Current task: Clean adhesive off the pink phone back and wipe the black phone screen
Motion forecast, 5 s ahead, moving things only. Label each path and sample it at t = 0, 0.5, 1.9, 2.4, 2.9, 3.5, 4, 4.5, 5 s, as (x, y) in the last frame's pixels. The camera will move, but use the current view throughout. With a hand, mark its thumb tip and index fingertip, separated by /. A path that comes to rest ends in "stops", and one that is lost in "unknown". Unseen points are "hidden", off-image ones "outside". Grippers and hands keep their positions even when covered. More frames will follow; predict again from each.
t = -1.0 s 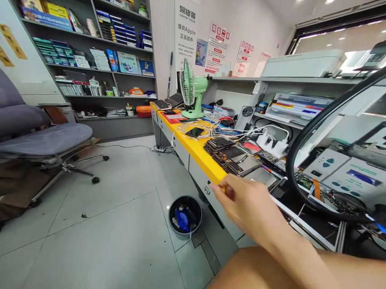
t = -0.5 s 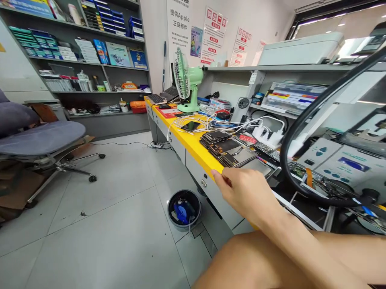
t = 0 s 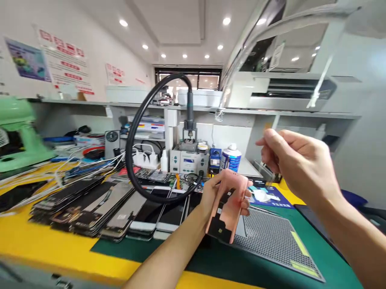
pink-backed phone screen panel: (227, 206) (241, 214) (255, 214) (257, 213) (253, 216) (253, 214) (258, 214) (250, 215) (251, 215)
left hand: (232, 173)/(248, 181) (235, 176)/(268, 194) (249, 193)/(274, 223) (244, 184)/(281, 223) (237, 190)/(277, 231) (241, 189)/(282, 230) unknown
right hand: (263, 135)/(256, 148) (255, 187)/(245, 188) (261, 189)/(257, 200) (258, 181)/(256, 200) (260, 181)/(257, 194) (266, 184)/(254, 183) (260, 181)/(260, 192) (261, 176)/(268, 191) (265, 173)/(268, 186)

